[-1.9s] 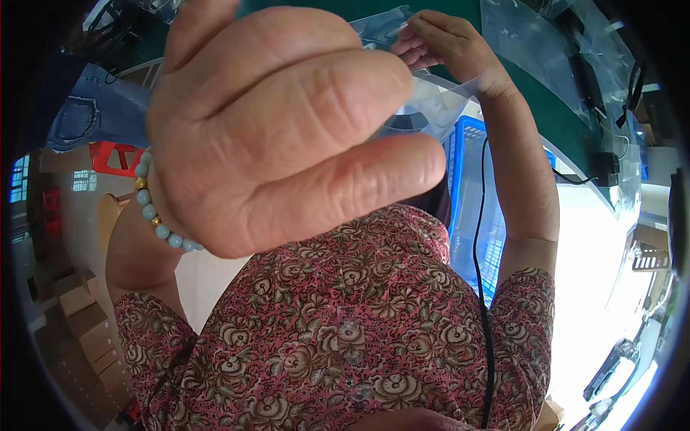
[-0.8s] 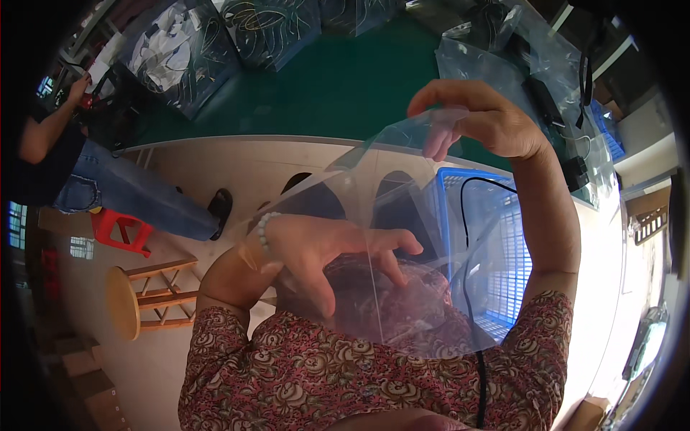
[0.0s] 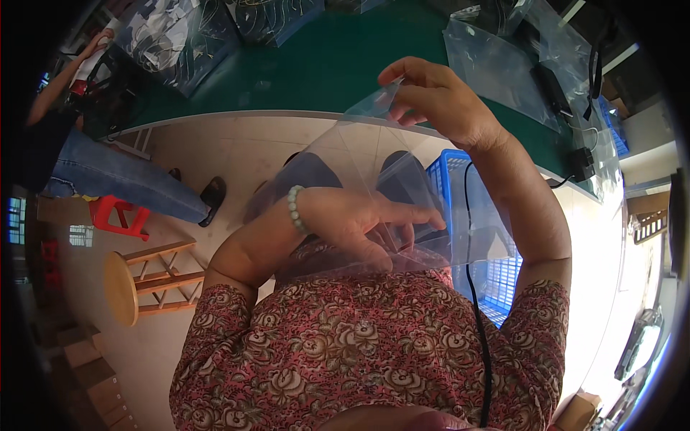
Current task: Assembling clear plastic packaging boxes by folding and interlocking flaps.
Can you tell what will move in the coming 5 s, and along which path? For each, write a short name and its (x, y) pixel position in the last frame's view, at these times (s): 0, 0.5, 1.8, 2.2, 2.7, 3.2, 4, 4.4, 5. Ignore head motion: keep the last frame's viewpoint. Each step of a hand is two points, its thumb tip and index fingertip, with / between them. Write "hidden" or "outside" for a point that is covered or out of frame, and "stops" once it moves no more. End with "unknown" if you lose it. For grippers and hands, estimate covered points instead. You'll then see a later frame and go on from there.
clear plastic folding box: (361, 199) (351, 198) (382, 169) (381, 177) (372, 164) (364, 182) (364, 186) (361, 192) (367, 214)
left hand: (385, 278)/(436, 222) (392, 243)/(429, 184) (395, 173)/(415, 170) (413, 206)/(428, 167) (437, 181)/(454, 142) (374, 161)/(371, 144) (366, 161)/(366, 144) (370, 172)/(358, 146) (394, 194)/(384, 157)
right hand: (391, 91)/(378, 84) (366, 164)/(392, 29) (420, 96)/(421, 110) (391, 101)/(390, 109) (371, 74)/(373, 82) (414, 124)/(400, 131) (407, 153)/(398, 153) (421, 174)/(398, 156) (423, 193)/(413, 161)

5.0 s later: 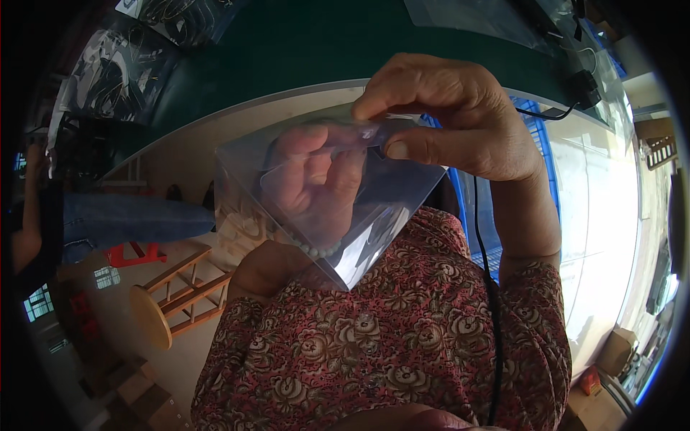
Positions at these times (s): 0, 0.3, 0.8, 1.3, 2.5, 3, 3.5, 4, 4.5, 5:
clear plastic folding box: (329, 194) (331, 197) (330, 195) (329, 193) (337, 197) (339, 193) (343, 186) (337, 199) (339, 203) (341, 204)
left hand: (363, 162)/(328, 123) (361, 161)/(321, 138) (376, 173)/(332, 126) (379, 174)/(337, 129) (382, 163)/(351, 128) (378, 155)/(356, 135) (373, 153)/(356, 145) (365, 156)/(337, 142) (403, 181)/(354, 135) (409, 191)/(350, 141)
right hand: (393, 153)/(367, 117) (385, 155)/(380, 137) (394, 160)/(385, 148) (408, 156)/(380, 150) (403, 162)/(386, 133) (411, 151)/(390, 130) (425, 118)/(398, 121) (433, 156)/(397, 144) (409, 162)/(401, 135) (413, 160)/(400, 161)

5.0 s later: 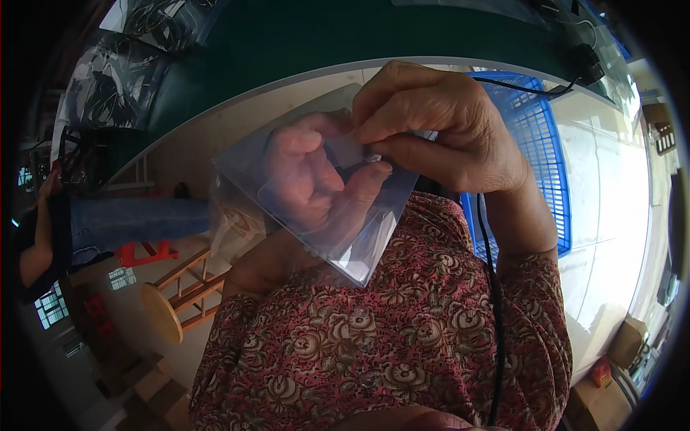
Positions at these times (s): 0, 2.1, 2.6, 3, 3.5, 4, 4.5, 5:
clear plastic folding box: (318, 194) (586, 258) (533, 249) (465, 224) (477, 218) (477, 218) hidden hidden
left hand: (386, 176)/(308, 129) (392, 11)/(412, 9) (391, 13)/(399, 12) (391, 16)/(396, 15) (391, 16)/(397, 13) (403, 21)/(409, 16) unknown
right hand: (386, 144)/(368, 145) (566, 271)/(569, 258) (530, 247)/(521, 245) (484, 226)/(480, 230) (513, 233)/(492, 234) (492, 233)/(484, 228) (588, 160)/(585, 151) (489, 23)/(481, 7)

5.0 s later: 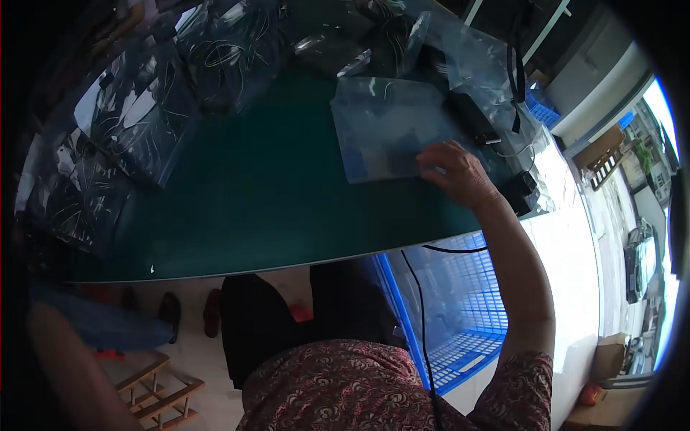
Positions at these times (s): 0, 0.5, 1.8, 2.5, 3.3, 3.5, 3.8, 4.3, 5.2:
clear plastic folding box: hidden hidden (379, 155) (394, 68) (342, 182) (321, 198) (330, 161) (338, 149) (328, 149)
stack of flat clear plastic box blanks: (390, 127) (386, 130) (393, 163) (402, 162) (400, 111) stops
left hand: (38, 220)/(73, 138) (47, 177)/(96, 128) (324, 126)/(315, 128) (240, 83)/(300, 50) (239, 156)/(232, 112) (244, 154)/(234, 114) (258, 126)/(242, 103) (265, 145)/(228, 119) (217, 162)/(196, 118)
right hand: (428, 173)/(423, 156) (408, 179)/(410, 161) (401, 198)/(401, 195) (374, 188)/(393, 143) (488, 166)/(447, 167) (476, 210)/(425, 200) (430, 230)/(402, 196) (412, 167)/(400, 167) (426, 164)/(410, 142)

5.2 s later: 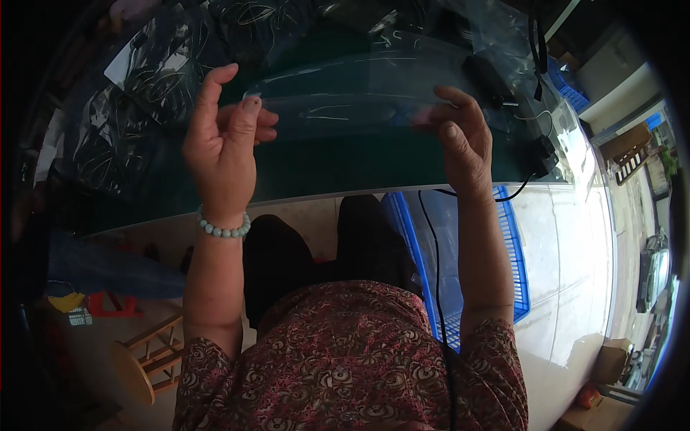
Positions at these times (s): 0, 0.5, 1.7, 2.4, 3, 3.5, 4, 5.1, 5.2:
clear plastic folding box: (356, 95) (359, 91) (319, 71) (289, 254) (319, 8) (309, 115) (302, 145) (307, 131) (315, 146)
left hand: (257, 102)/(237, 67) (285, 120)/(248, 74) (288, 131)/(274, 91) (242, 218)/(231, 220) (277, 52)/(267, 53) (329, 184)/(339, 151) (325, 211)/(333, 181) (296, 183)/(301, 150) (302, 113)/(303, 96)
right hand: (443, 114)/(430, 97) (412, 107)/(413, 111) (394, 109)/(383, 87) (361, 176)/(345, 169) (396, 56)/(379, 49) (332, 125)/(324, 101) (299, 100)/(304, 87) unknown

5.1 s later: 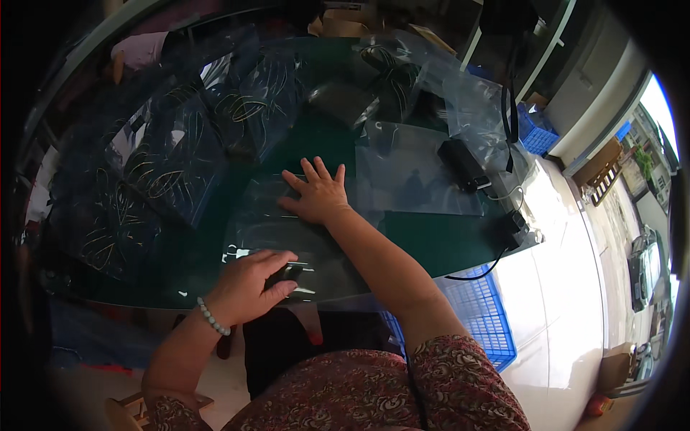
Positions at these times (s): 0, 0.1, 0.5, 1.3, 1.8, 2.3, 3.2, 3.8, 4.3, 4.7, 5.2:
clear plastic folding box: (302, 242) (306, 247) (304, 254) (276, 237) (266, 253) (270, 279) (220, 383) (237, 400) (246, 406) (248, 382) (244, 384)
left hand: (295, 291)/(297, 259) (296, 223)/(295, 205) (297, 210)/(288, 184) (329, 327)/(327, 291) (264, 309)/(279, 310) (233, 349)/(248, 337) outside/(193, 422) outside outside (263, 417)/(258, 409) (245, 403)/(240, 403)

